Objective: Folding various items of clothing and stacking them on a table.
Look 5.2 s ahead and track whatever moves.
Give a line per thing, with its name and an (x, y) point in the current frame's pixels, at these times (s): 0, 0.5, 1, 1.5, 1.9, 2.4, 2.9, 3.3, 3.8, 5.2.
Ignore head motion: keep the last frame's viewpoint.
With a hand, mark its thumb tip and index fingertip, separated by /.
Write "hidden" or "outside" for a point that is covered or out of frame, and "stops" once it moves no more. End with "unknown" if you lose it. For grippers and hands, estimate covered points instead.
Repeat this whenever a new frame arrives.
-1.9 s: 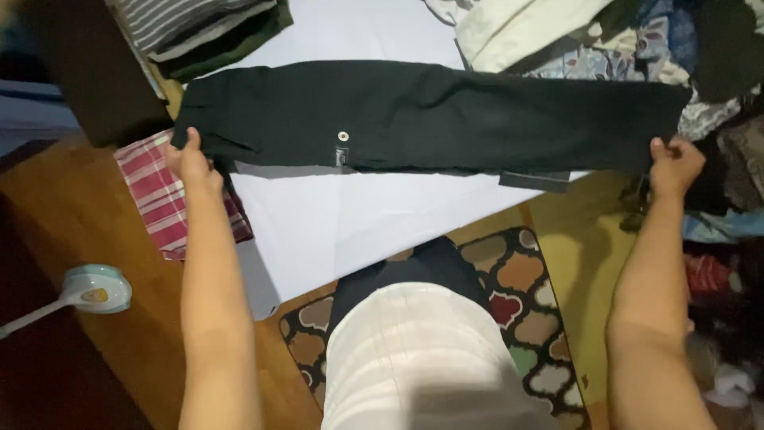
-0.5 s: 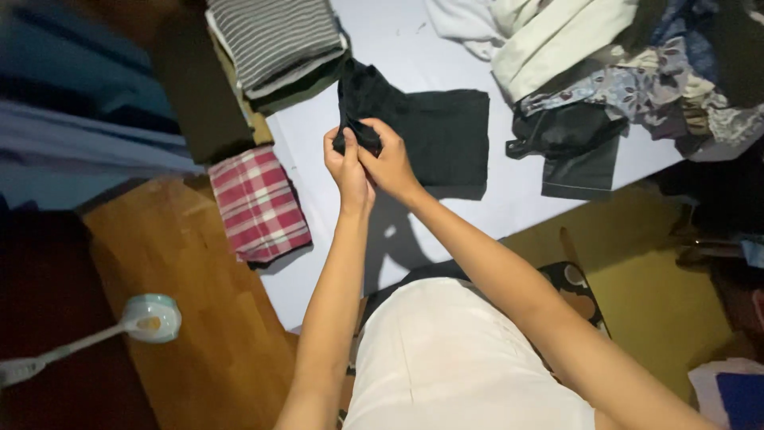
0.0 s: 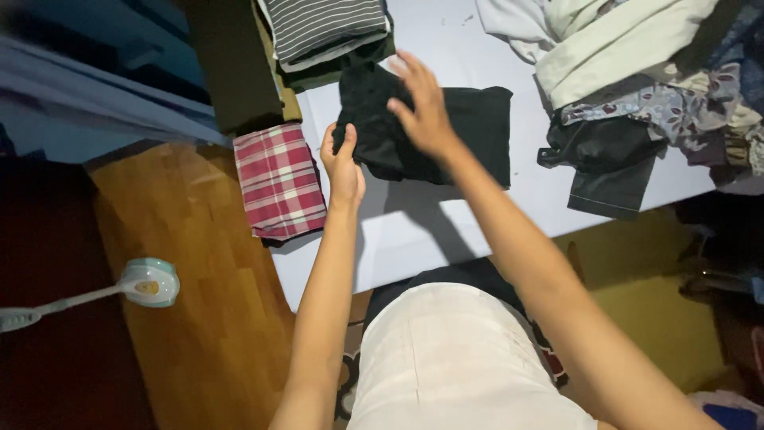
black trousers: (424, 131) (429, 145) (421, 145) (410, 138) (395, 148) (436, 154) (435, 159) (439, 147) (388, 144) (258, 191)
left hand: (349, 129)/(350, 121) (366, 136)/(364, 121) (353, 148)/(350, 126) (344, 151)/(327, 136) (324, 157)/(303, 151) (412, 164)/(403, 135) (401, 173)/(391, 142) (444, 193)/(443, 165) (375, 163)/(366, 147) (276, 242)/(273, 234)
right hand: (387, 108)/(387, 67) (394, 109)/(391, 105) (369, 107)/(363, 103) (357, 92)/(353, 66) (484, 144)/(494, 142) (461, 149)/(473, 118) (499, 159)/(532, 136) (494, 156)/(505, 140) (387, 157)/(396, 131) (275, 157)/(262, 141)

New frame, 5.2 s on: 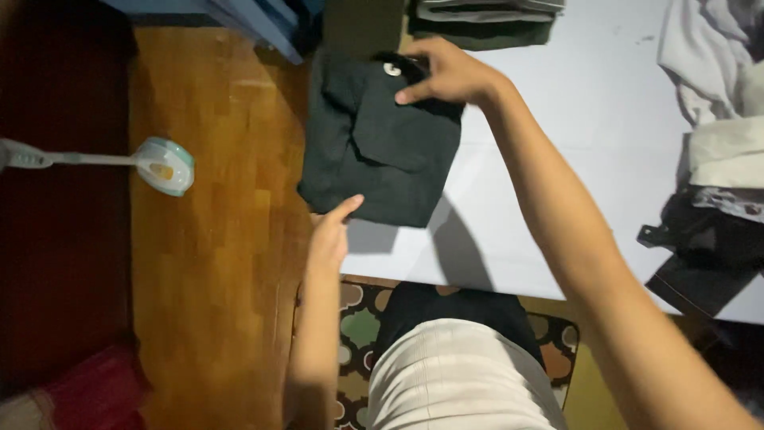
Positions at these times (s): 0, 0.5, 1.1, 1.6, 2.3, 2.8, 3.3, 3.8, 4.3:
black trousers: (382, 141) (353, 129) (381, 123) stops
white trousers: (728, 149) (728, 149) (728, 149) (728, 149) (694, 150) (719, 161) (713, 163) (740, 216) (704, 190)
left hand: (360, 198)/(349, 183) (333, 175)/(324, 174) (389, 212)/(372, 213) (398, 192)/(363, 196) (491, 177)/(495, 181) (484, 208)/(487, 211) (542, 188)/(544, 190) (722, 155)/(688, 150) (615, 133)/(608, 129)
right hand: (406, 103)/(397, 76) (361, 82)/(361, 48) (506, 223)/(519, 192) (744, 175)/outside (535, 213)/(534, 206) (708, 225)/(756, 213) (734, 199)/(746, 182) (736, 327)/(734, 326) outside

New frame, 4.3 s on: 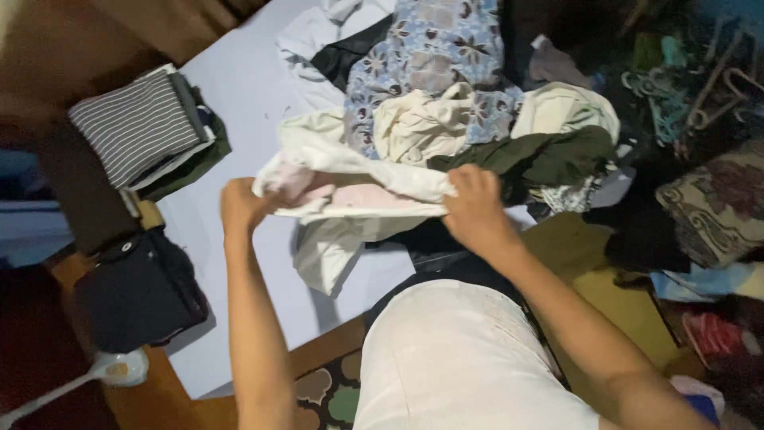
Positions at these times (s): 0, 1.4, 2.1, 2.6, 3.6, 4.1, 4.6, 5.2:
white trousers: (352, 191) (314, 211) (328, 203) (299, 187) (330, 209) (333, 197) (376, 47) (317, 167)
left hand: (274, 198)/(267, 199) (270, 261)/(251, 255) (282, 246)/(282, 234) (171, 216)/(170, 208) (259, 248)/(253, 234) (249, 198)/(254, 189) outside (273, 220)/(272, 220)
right hand: (447, 212)/(448, 206) (438, 224)/(428, 216) (415, 212)/(418, 198) (405, 134)/(407, 110) (428, 252)/(424, 243) (413, 220)/(414, 226) (408, 93)/(419, 73) (353, 290)/(350, 277)

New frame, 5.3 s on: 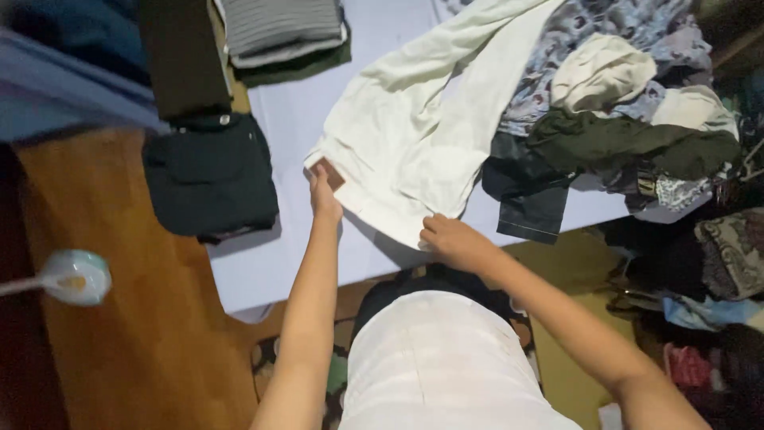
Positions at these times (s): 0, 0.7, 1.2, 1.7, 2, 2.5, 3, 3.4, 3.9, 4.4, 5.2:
white trousers: (418, 131) (431, 129) (429, 132) (440, 138) (440, 137) (421, 145) (421, 143) (416, 135) (407, 145) (396, 141) (415, 154)
left hand: (324, 162)/(324, 164) (318, 175)/(319, 176) (303, 179)/(307, 166) (400, 221)/(397, 219) (396, 221)/(399, 221) (363, 232)/(371, 232) (349, 227)/(351, 227) (342, 227)/(347, 228) (398, 250)/(390, 261) (403, 272)/(400, 280) (382, 260)/(384, 252)
right hand: (435, 249)/(427, 236) (469, 228)/(476, 225) (478, 226)/(502, 227) (447, 261)/(460, 244) (457, 245)/(455, 221) (451, 241)/(453, 235) (498, 168)/(497, 167) (448, 160)/(449, 139) (348, 185)/(344, 181) (293, 197)/(279, 189) (387, 273)/(370, 269)

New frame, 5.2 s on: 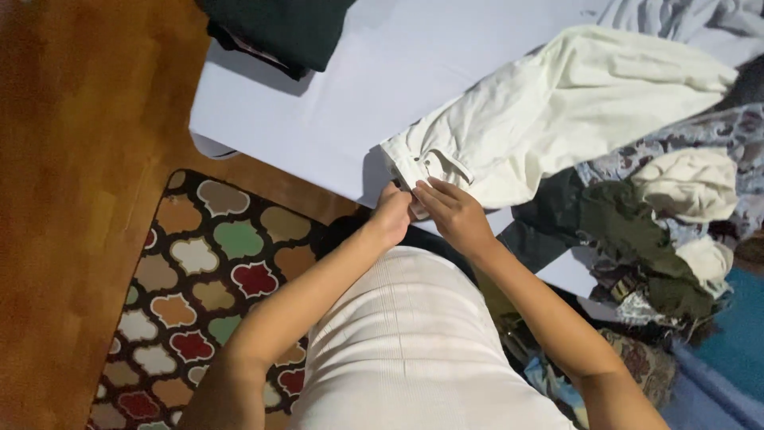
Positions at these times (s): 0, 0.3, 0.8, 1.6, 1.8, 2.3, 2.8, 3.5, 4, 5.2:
white trousers: (543, 113) (545, 129) (497, 126) (462, 53) (375, 46) (370, 33) (371, 32) (405, 115) (456, 97) (446, 114)
left hand: (415, 186)/(414, 179) (396, 163)/(418, 177) (348, 180)/(335, 139) outside outside outside outside outside outside outside
right hand: (426, 203)/(414, 188) (416, 217)/(408, 201) (580, 102)/(603, 40) outside (676, 179)/(687, 164) (587, 108)/(586, 116) (532, 130)/(600, 98) (670, 214)/(646, 206) (639, 186)/(639, 188) (577, 240)/(591, 237)

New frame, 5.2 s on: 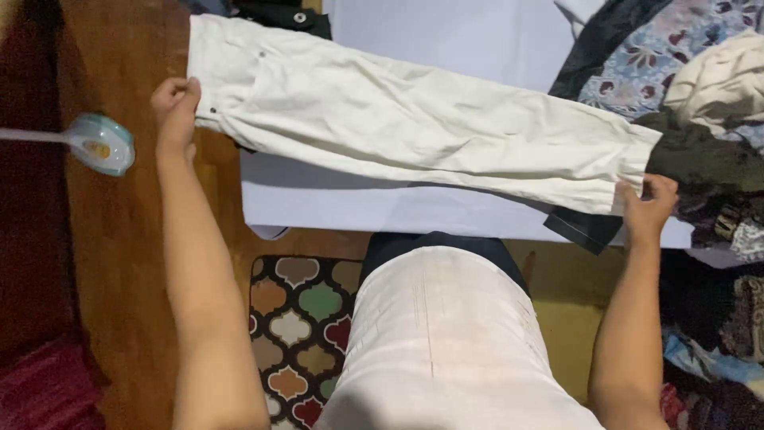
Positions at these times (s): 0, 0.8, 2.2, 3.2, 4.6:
white trousers: (412, 125) (402, 122) (404, 142) (401, 131) (396, 130)
left hand: (196, 85)/(197, 86) (195, 18)/(184, 10) (368, 102)/(366, 97) (368, 87)/(366, 85) (366, 99)/(368, 98)
right hand: (622, 188)/(636, 179) (632, 157)/(630, 157) (634, 164)/(647, 159) (565, 141)/(566, 135) (582, 213)/(601, 190)

